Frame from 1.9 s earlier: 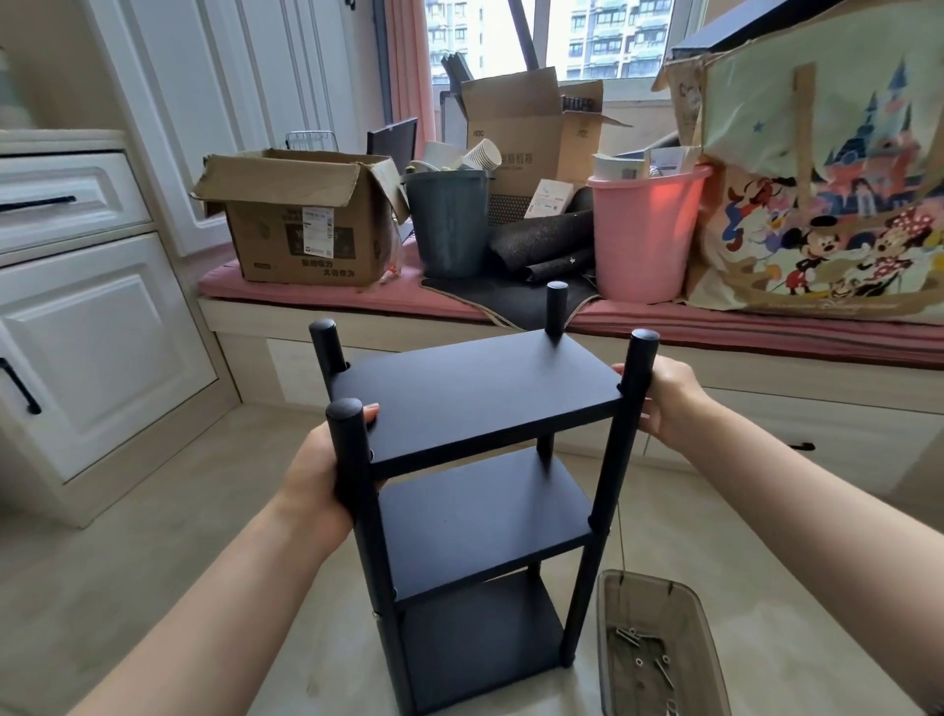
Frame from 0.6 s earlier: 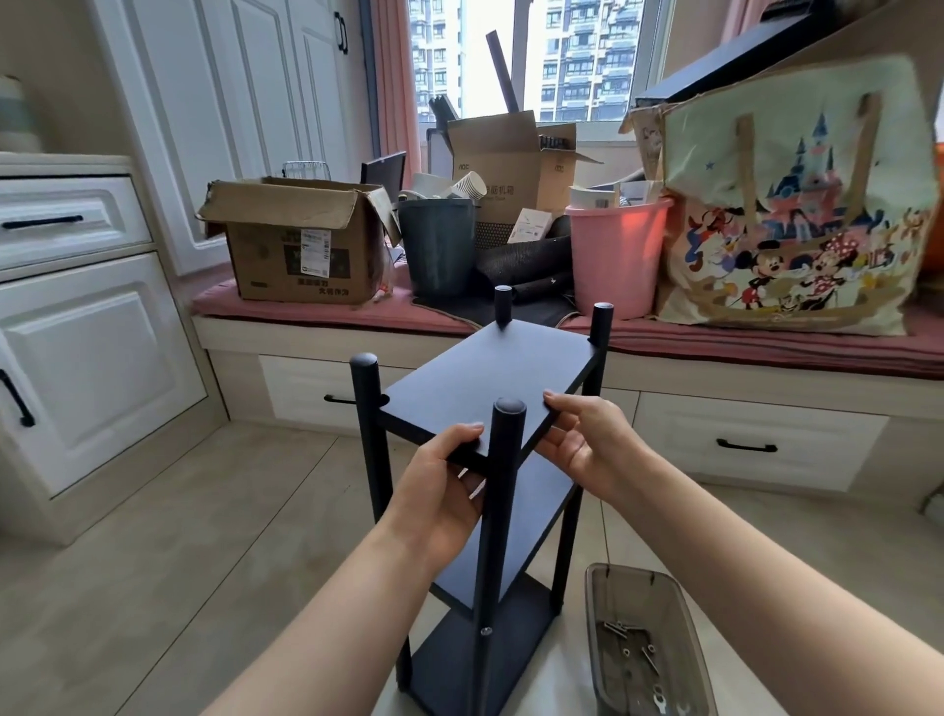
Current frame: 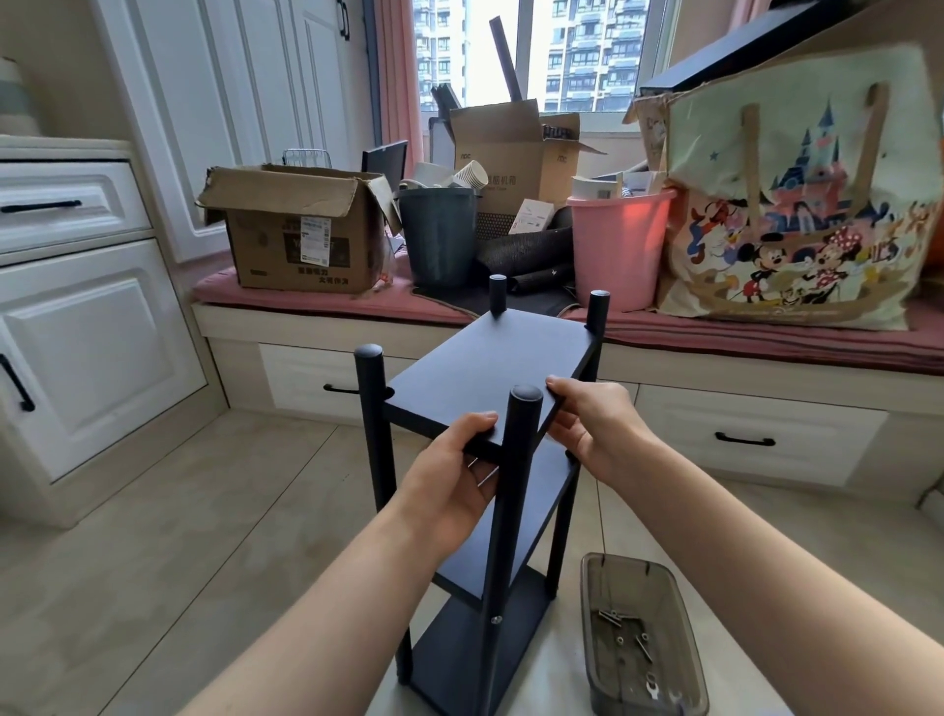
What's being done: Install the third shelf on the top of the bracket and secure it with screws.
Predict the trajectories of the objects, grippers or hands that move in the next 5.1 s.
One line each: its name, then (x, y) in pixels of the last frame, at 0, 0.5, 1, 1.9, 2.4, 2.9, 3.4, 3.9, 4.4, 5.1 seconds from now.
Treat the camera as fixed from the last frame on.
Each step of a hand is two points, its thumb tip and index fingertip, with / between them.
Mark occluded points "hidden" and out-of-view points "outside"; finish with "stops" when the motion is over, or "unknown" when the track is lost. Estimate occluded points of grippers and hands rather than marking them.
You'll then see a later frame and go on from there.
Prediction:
black shelf rack with four posts: (494, 517) (480, 518) (471, 523) (475, 537) (479, 525) (482, 511) (491, 543) (502, 542) (482, 528) (460, 523)
black notched shelf board: (490, 369) (489, 373) (493, 374) (490, 382) (489, 374) (489, 364) (489, 363) (488, 364) (470, 361) (453, 366)
left hand: (499, 418)/(506, 425) (435, 401)/(450, 399) (404, 402)/(370, 384) (435, 445)/(426, 395) (464, 434)/(436, 383) (469, 422)/(439, 373) (565, 478)/(543, 399) (573, 454)/(542, 393) (537, 469)/(481, 398) (505, 460)/(411, 381)
right hand: (542, 384)/(540, 390) (503, 401)/(515, 383) (528, 402)/(520, 387) (534, 408)/(523, 397) (532, 386)/(523, 396) (560, 410)/(552, 407) (558, 406)/(547, 400) (558, 407)/(553, 404) (517, 412)/(511, 405) (487, 414)/(477, 403)

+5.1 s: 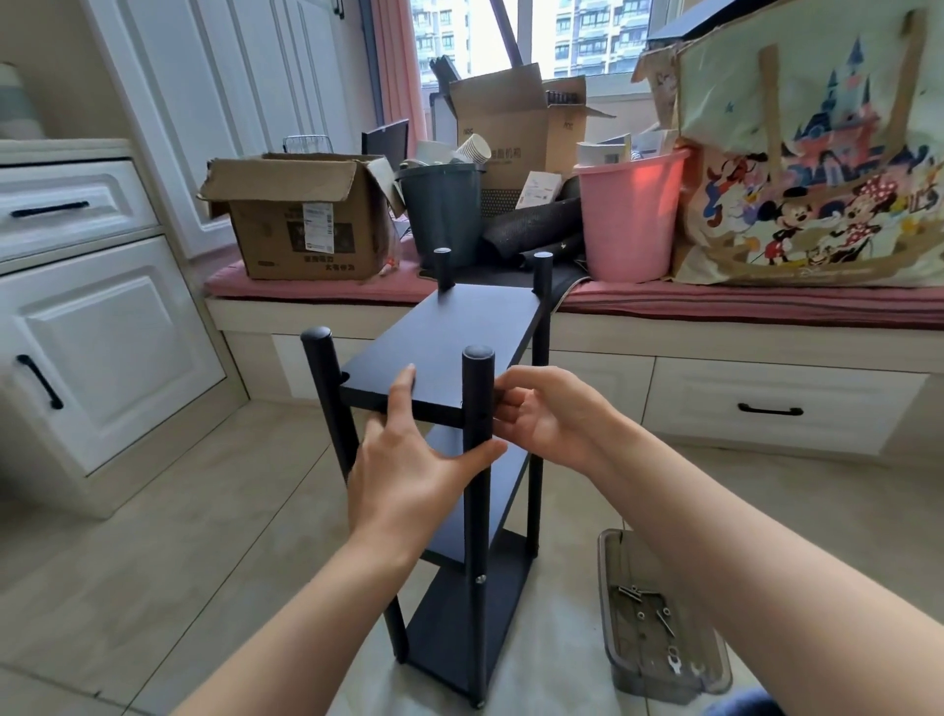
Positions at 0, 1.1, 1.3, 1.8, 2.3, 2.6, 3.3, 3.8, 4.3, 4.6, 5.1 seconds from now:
black shelf rack with four posts: (460, 502) (490, 475) (502, 474) (506, 471) (504, 474) (507, 470) (512, 466) (506, 469) (493, 485) (485, 497) (479, 492)
black notched shelf board: (447, 343) (468, 329) (477, 333) (484, 340) (484, 341) (482, 343) (485, 349) (485, 346) (470, 337) (466, 332) (464, 330)
translucent gray plastic container: (661, 617) (661, 617) (661, 617) (653, 610) (583, 650) stops
silver screw: hidden hidden hidden hidden hidden hidden hidden hidden hidden (539, 473) (543, 398)
left hand: (504, 437)/(406, 360) (524, 417)/(440, 351) (534, 416)/(454, 356) (539, 414)/(463, 359) (542, 411)/(463, 358) (543, 414)/(464, 359) (537, 415)/(468, 363) (540, 419)/(472, 363) (519, 367)/(465, 346) (474, 376)/(438, 381) (495, 380)/(505, 381)
right hand: (485, 391)/(475, 381) (631, 514)/(622, 509) (640, 560)/(632, 556) (588, 646)/(609, 617) (530, 702)/(539, 681) (561, 652)/(554, 654) (554, 635)/(544, 631) (550, 640)/(542, 625) (549, 564)/(549, 568) (558, 465)/(549, 470) (551, 414)/(562, 411)

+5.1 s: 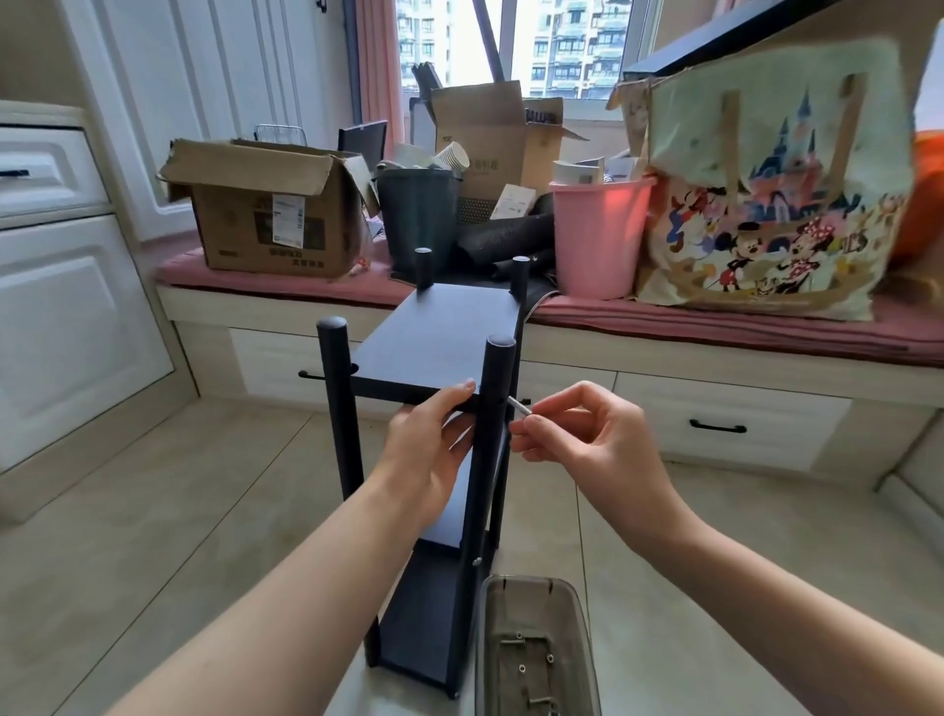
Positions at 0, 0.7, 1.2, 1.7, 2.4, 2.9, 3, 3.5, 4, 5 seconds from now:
silver screw: (519, 406) (508, 407) (506, 407) (504, 405) stops
left hand: (471, 387)/(480, 388) (469, 383)/(475, 382) stops
right hand: (527, 422)/(537, 420) (517, 418)/(524, 420) (512, 422)/(518, 419) (507, 417)/(516, 414) (504, 409)/(502, 402) (499, 407)/(502, 401) (499, 406)/(505, 401) (502, 408)/(502, 397) (502, 408)/(505, 394) (495, 412)/(499, 403)

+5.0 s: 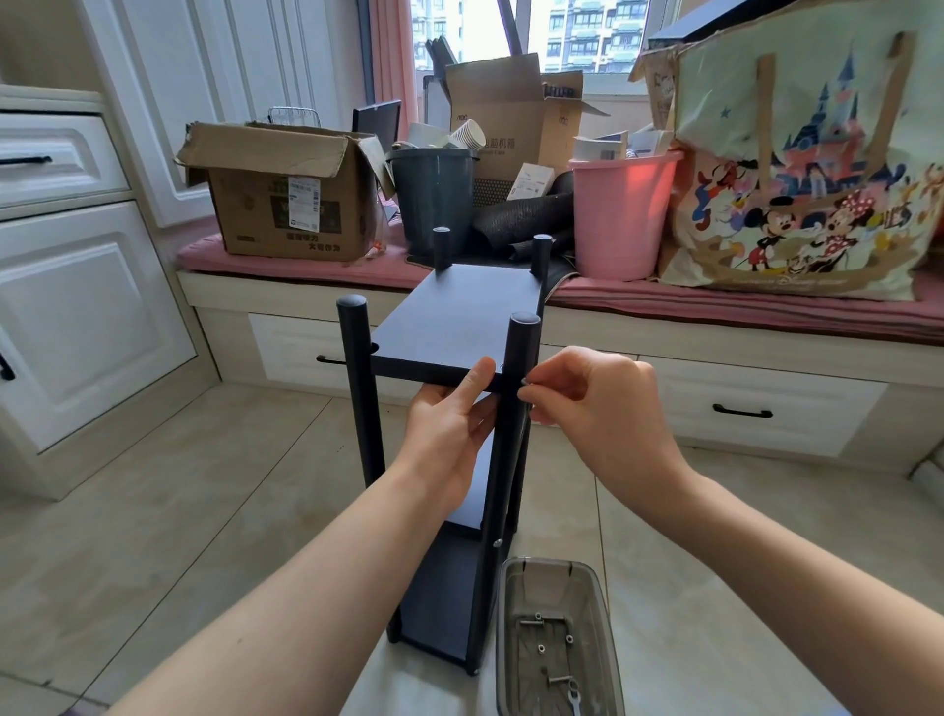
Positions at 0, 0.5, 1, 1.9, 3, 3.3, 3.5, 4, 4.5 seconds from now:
black shelf rack with four posts: (465, 478) (463, 479) (463, 479) (465, 480) (464, 479) (472, 480) (472, 481) (465, 477) (486, 479)
black notched shelf board: (460, 314) (460, 314) (459, 314) (460, 315) (459, 314) (467, 314) (468, 314) (468, 314) (487, 329)
silver screw: (525, 381) (525, 380) (524, 381) (527, 381) (524, 380) (536, 379) (539, 379) (545, 379) (585, 382)
left hand: (491, 361)/(492, 360) (490, 360)/(489, 358) (490, 361)/(489, 364) (495, 365)/(495, 365) (489, 359)/(490, 359) (498, 361)/(500, 357) (502, 364)/(502, 362) (506, 362)/(502, 351) (540, 368)/(539, 359)
right hand: (521, 391)/(525, 381) (527, 394)/(533, 387) (528, 392)/(535, 387) (529, 388)/(536, 385) (527, 387)/(533, 387) (536, 388)/(547, 387) (541, 385)/(552, 386) (547, 386)/(554, 389) (586, 389)/(593, 388)

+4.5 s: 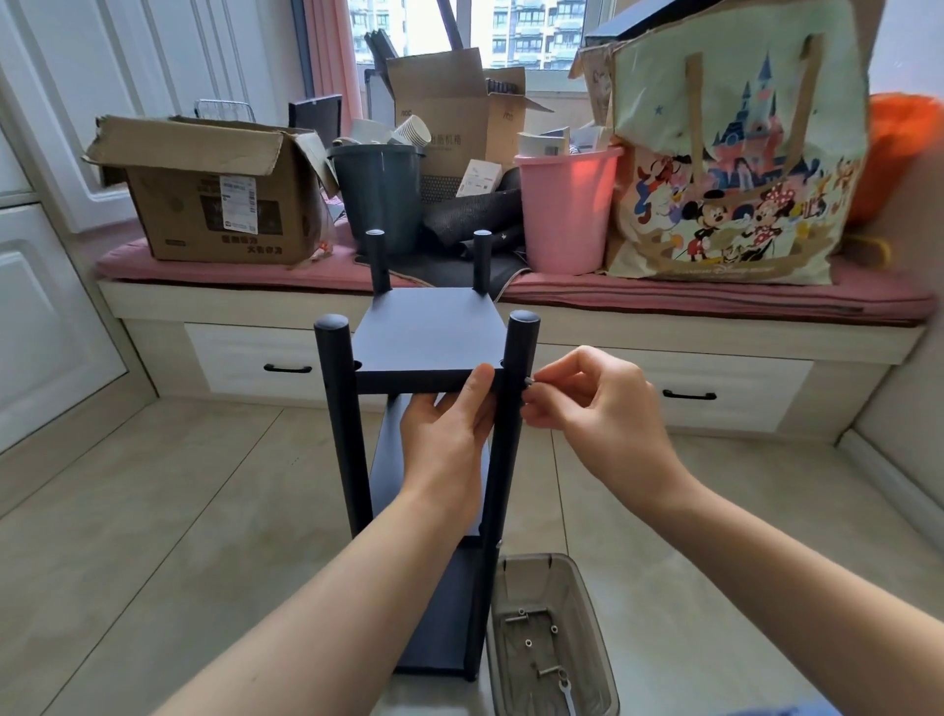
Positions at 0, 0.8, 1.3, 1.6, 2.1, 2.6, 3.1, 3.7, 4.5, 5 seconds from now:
black shelf rack with four posts: (435, 487) (439, 482) (427, 479) (423, 477) (416, 480) (421, 477) stops
black notched shelf board: (429, 332) (429, 331) (427, 318) (426, 317) (419, 323) (420, 316) stops
left hand: (485, 369)/(484, 359) (461, 349)/(461, 343) (465, 351)/(470, 333) (464, 351)/(466, 333) (466, 354)/(464, 337) (461, 351)/(466, 327) (457, 349)/(465, 327) (459, 351)/(466, 329) (460, 349)/(465, 322) (459, 344)/(455, 322)

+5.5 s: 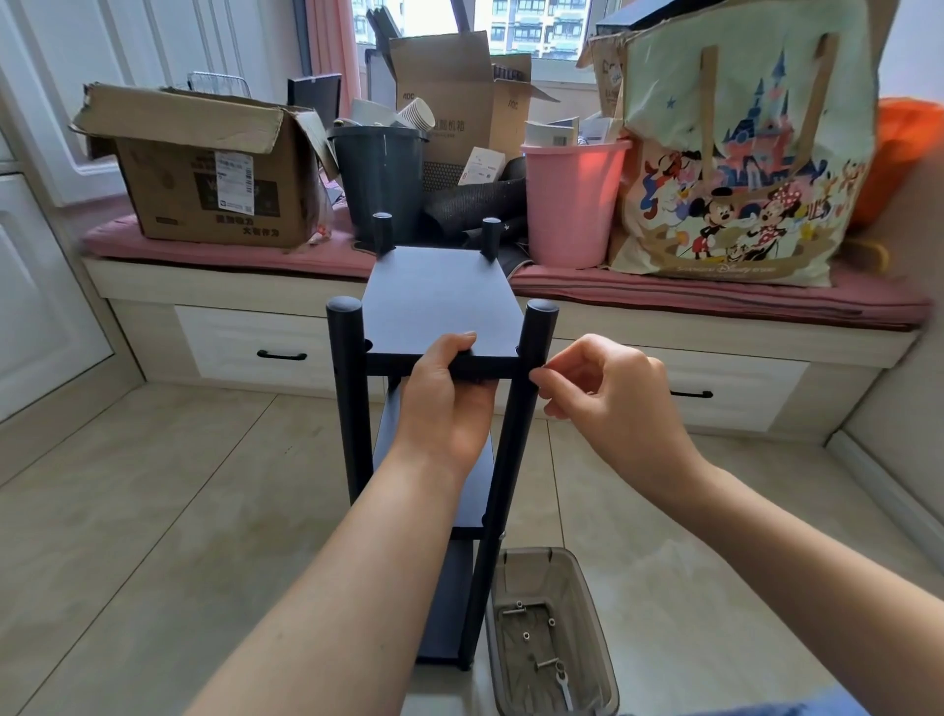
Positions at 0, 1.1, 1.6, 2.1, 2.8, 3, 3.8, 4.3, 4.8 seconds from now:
black shelf rack with four posts: (435, 466) (437, 467) (435, 466) (426, 469) (413, 474) (413, 474) (414, 473) (414, 474) (431, 476)
black notched shelf board: (440, 303) (436, 302) (432, 302) (423, 302) (417, 300) (417, 299) (417, 300) (417, 299) (425, 298)
left hand: (478, 335)/(477, 308) (469, 338)/(478, 336) (463, 338)/(480, 318) (447, 340)/(457, 334) (439, 365)/(421, 365) (486, 399)/(462, 341) (490, 368)/(474, 337) (497, 367)/(477, 308) (495, 370)/(477, 317)
right hand: (537, 372)/(548, 379) (534, 372)/(536, 381) (524, 371)/(526, 329) (501, 378)/(492, 333) (485, 383)/(478, 339) (487, 382)/(474, 342) (465, 333)/(454, 341) (461, 331)/(452, 339) (532, 387)/(517, 397)

